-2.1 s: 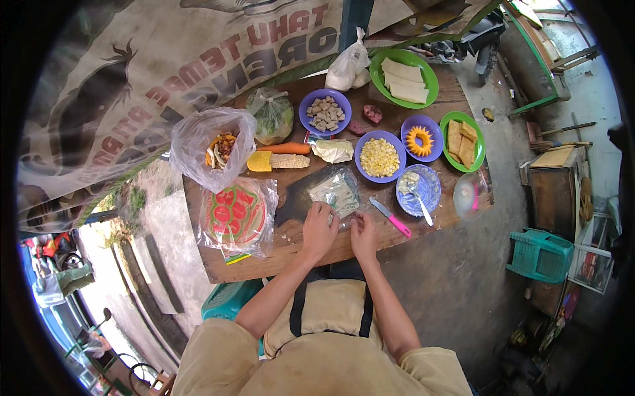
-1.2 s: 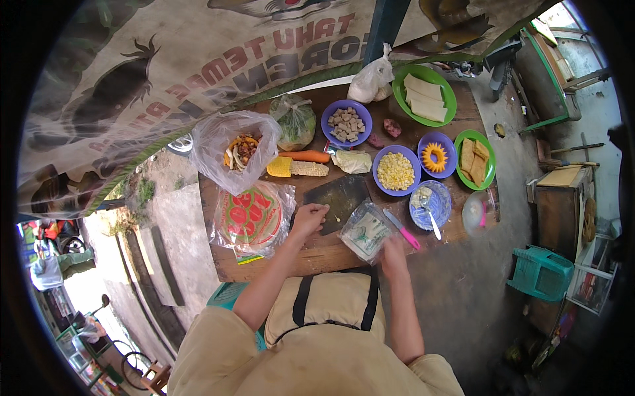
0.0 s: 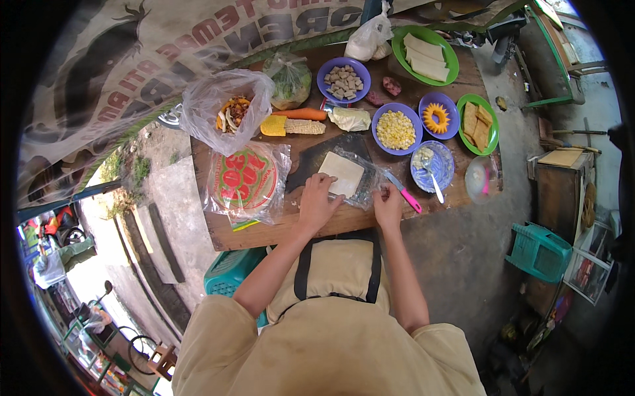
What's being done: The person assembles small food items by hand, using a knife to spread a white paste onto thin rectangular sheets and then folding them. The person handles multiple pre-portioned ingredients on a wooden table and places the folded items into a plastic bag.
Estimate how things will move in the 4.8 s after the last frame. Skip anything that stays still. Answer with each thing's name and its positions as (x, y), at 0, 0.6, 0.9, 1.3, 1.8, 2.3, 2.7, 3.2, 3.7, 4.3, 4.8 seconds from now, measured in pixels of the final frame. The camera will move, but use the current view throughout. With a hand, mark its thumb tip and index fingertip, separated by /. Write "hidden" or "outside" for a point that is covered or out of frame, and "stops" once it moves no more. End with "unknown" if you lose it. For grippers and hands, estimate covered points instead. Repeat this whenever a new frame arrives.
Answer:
clear plastic bag with green print: (359, 180) (356, 173) (355, 172) (354, 172) (354, 171) (355, 171) (357, 171) (356, 164) stops
thin square pastry sheet: hidden hidden hidden hidden (334, 166) (336, 167) (333, 144) (378, 199) (386, 198) (348, 179) (346, 173)
left hand: (340, 196)/(333, 178) (339, 191)/(338, 175) (336, 182)/(333, 177) (334, 185)/(332, 179) (331, 188)/(332, 183) (330, 171)/(329, 167) (323, 153)/(321, 149) (351, 209)/(347, 193) (330, 178)/(328, 176) (323, 166)/(321, 162) (323, 169)/(321, 167)
right hand: (374, 192)/(381, 186) (362, 187)/(372, 175) (367, 181)/(372, 174) (352, 186)/(352, 178) (348, 185)/(349, 180) (346, 185)/(349, 181) (347, 180)/(348, 180) (388, 195)/(383, 191) (397, 192)/(393, 188) (354, 174)/(365, 159) (349, 181)/(363, 162)

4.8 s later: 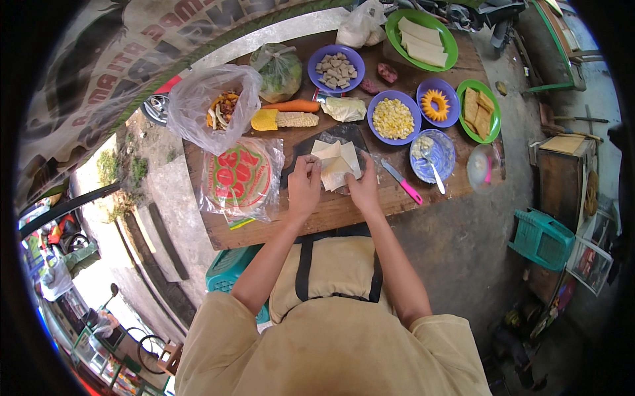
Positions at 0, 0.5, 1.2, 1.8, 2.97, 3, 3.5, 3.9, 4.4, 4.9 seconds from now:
thin square pastry sheet: (342, 165) (342, 174) (338, 160) (326, 170) (327, 168) (326, 168) hidden hidden hidden hidden
thin square pastry sheet: (326, 152) (307, 154) (333, 159) (324, 162) hidden hidden hidden hidden hidden hidden
left hand: (318, 163)/(315, 161) (293, 142)/(289, 135) (344, 185)/(338, 174) (306, 162)/(314, 166) (316, 164)/(304, 150) (314, 163)/(302, 149) (307, 168)/(297, 160) (313, 169)/(298, 159) (317, 171)/(311, 162) (320, 176)/(312, 163)
right hand: (346, 174)/(359, 153) (353, 183)/(358, 161) (351, 167)/(356, 155) (332, 179)/(339, 164) (351, 163)/(355, 159) (349, 163)/(352, 159) (336, 158)/(343, 144) (332, 160)/(347, 144) (339, 166)/(344, 159) (345, 167)/(358, 145)

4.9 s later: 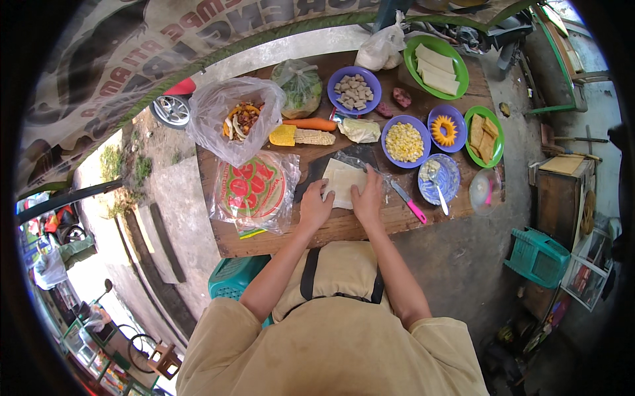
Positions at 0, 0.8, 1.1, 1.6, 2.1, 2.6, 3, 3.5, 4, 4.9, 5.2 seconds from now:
stack of square pastry wrappers: (343, 184) (342, 185) (346, 184) (352, 181) (351, 180) (349, 178) (347, 180) (371, 192) (372, 220) (422, 199) (411, 198)
left hand: (332, 193)/(325, 179) (323, 189)/(318, 182) (328, 188)/(321, 177) (341, 184)/(332, 163) (336, 187)/(326, 166) (335, 187)/(325, 165) (338, 188)/(327, 167) (333, 186)/(323, 171) (361, 208)/(366, 203) (377, 192)/(368, 173) (365, 195)/(363, 182)
right hand: (356, 185)/(371, 165) (352, 182)/(359, 170) (358, 183)/(375, 168) (369, 180)/(376, 167) (365, 187)/(373, 177) (367, 175)/(368, 167) (356, 176)/(366, 166) (379, 186)/(378, 179) (377, 211)/(374, 203) (420, 207)/(422, 193) (410, 206)/(413, 190)

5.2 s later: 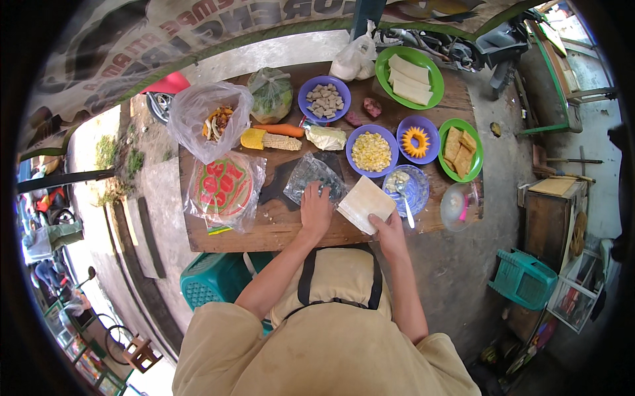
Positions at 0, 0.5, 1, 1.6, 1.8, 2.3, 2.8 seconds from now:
stack of square pastry wrappers: (366, 205) (349, 214) (349, 202) (345, 187) (339, 185) (326, 181) (318, 178)
left hand: (330, 202)/(328, 189) (323, 198)/(322, 195) (325, 206)/(326, 198) (326, 207)/(316, 198) (322, 206)/(310, 195) (313, 202)/(305, 192) (320, 205)/(312, 194)
right hand: (371, 215)/(377, 199) (358, 213)/(357, 207) (355, 202)/(352, 195) (351, 193)/(352, 182) (348, 194)/(351, 183) (337, 191)/(334, 183) (335, 190)/(335, 187)

